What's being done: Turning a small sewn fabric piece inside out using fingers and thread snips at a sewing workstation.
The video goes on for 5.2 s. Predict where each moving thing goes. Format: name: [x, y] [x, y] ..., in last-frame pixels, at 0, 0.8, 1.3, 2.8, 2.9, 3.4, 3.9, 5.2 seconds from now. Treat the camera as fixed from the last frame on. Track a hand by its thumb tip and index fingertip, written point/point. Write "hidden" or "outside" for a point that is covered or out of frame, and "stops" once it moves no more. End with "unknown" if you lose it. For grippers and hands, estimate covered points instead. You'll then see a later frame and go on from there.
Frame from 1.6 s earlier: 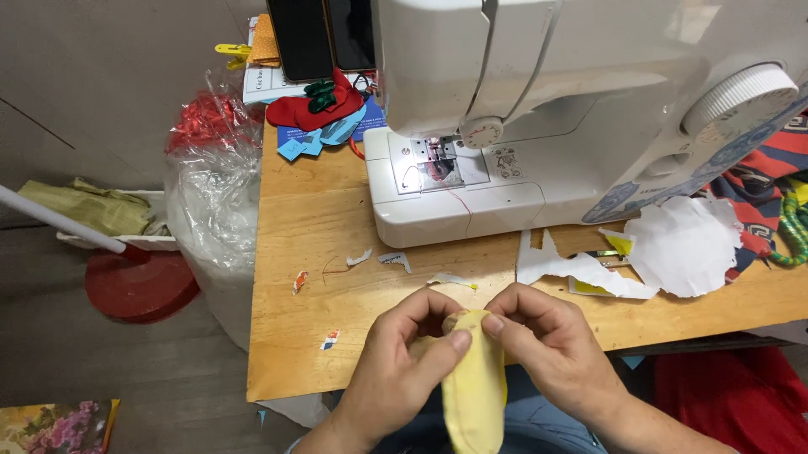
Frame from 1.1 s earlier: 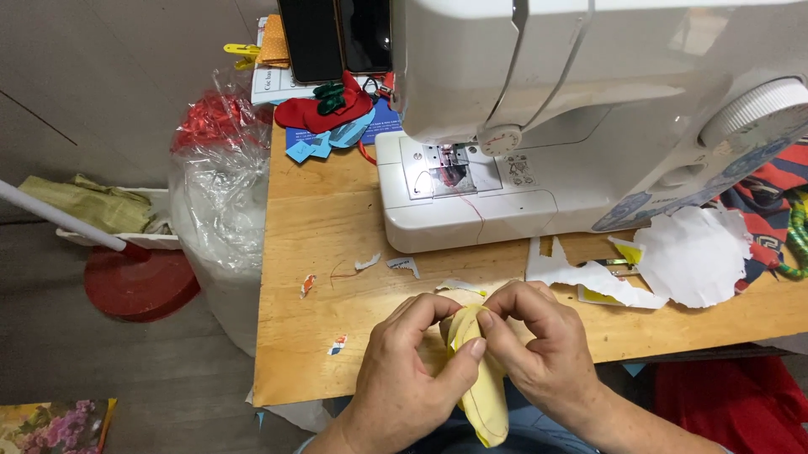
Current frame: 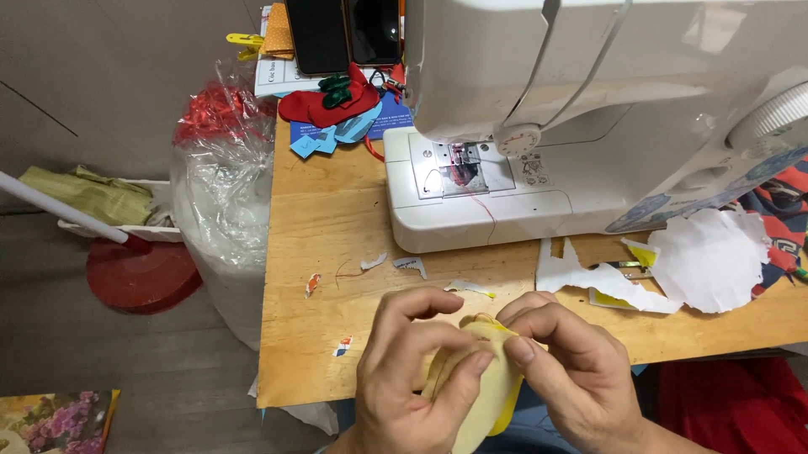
yellow oval sewn fabric piece: [486, 385] [493, 386] [498, 384] [507, 372] [507, 372] [501, 370] [494, 368] [490, 371]
yellow oval sewn fabric piece: [442, 366] hidden hidden [451, 356] [450, 355] [459, 341] hidden hidden
left hand: [482, 352]/[470, 334] [482, 347]/[494, 361] [474, 373]/[484, 371] [510, 423]/[518, 409] [507, 422]/[515, 408] [514, 328]/[498, 377] [484, 365]/[488, 369] [488, 347]/[486, 344]
right hand: [519, 344]/[510, 352] [526, 356]/[507, 351] [529, 357]/[510, 349] [522, 352]/[517, 363] [521, 351]/[515, 361] [526, 355]/[510, 360] [514, 356]/[506, 355] [515, 357]/[507, 348]

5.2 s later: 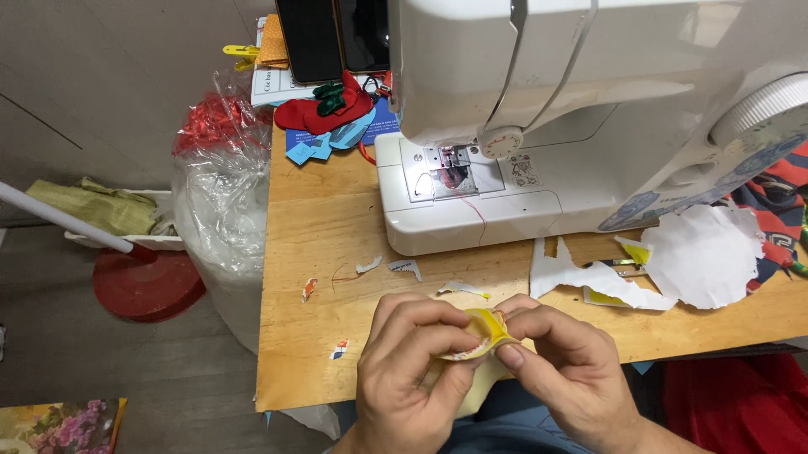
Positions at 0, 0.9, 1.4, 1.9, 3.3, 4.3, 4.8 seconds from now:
yellow oval sewn fabric piece: [481, 368] [466, 389] [466, 390] [455, 348] [510, 371] [538, 337] [548, 329]
yellow oval sewn fabric piece: hidden [424, 412] [438, 358] [481, 286] [466, 285] stops
left hand: [476, 344]/[475, 341] [461, 328]/[464, 330] [460, 373]/[464, 345] [456, 308]/[450, 315] [524, 342]/[517, 330] [556, 390]/[535, 357] [554, 355]/[550, 341]
right hand: [507, 354]/[499, 345] [499, 345]/[500, 351] [501, 337]/[497, 342] [497, 334]/[509, 341] [548, 338]/[553, 293] [578, 341]/[585, 302] [576, 336]/[592, 304]

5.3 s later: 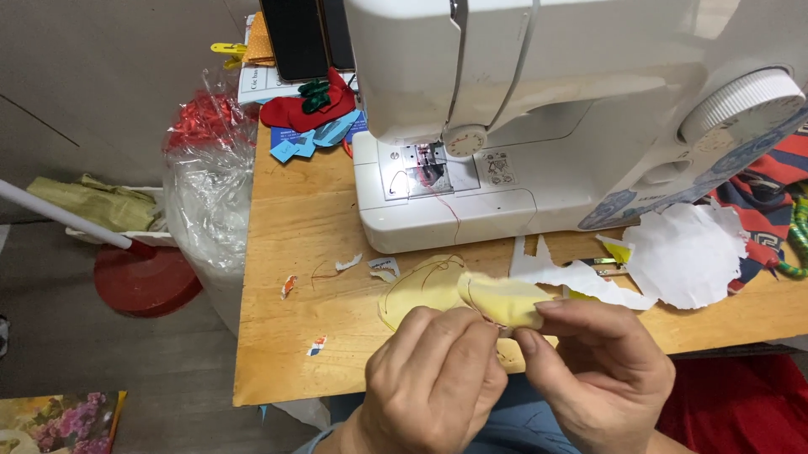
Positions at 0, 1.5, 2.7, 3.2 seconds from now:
yellow oval sewn fabric piece: [502, 304] [497, 308] [449, 340] [513, 376]
left hand: [485, 341]/[490, 330] [474, 318]/[472, 328] [432, 303]/[436, 304] [498, 335]/[476, 329]
right hand: [520, 342]/[553, 308] [506, 336]/[533, 277] [621, 270]/[610, 257] [642, 251]/[628, 245]

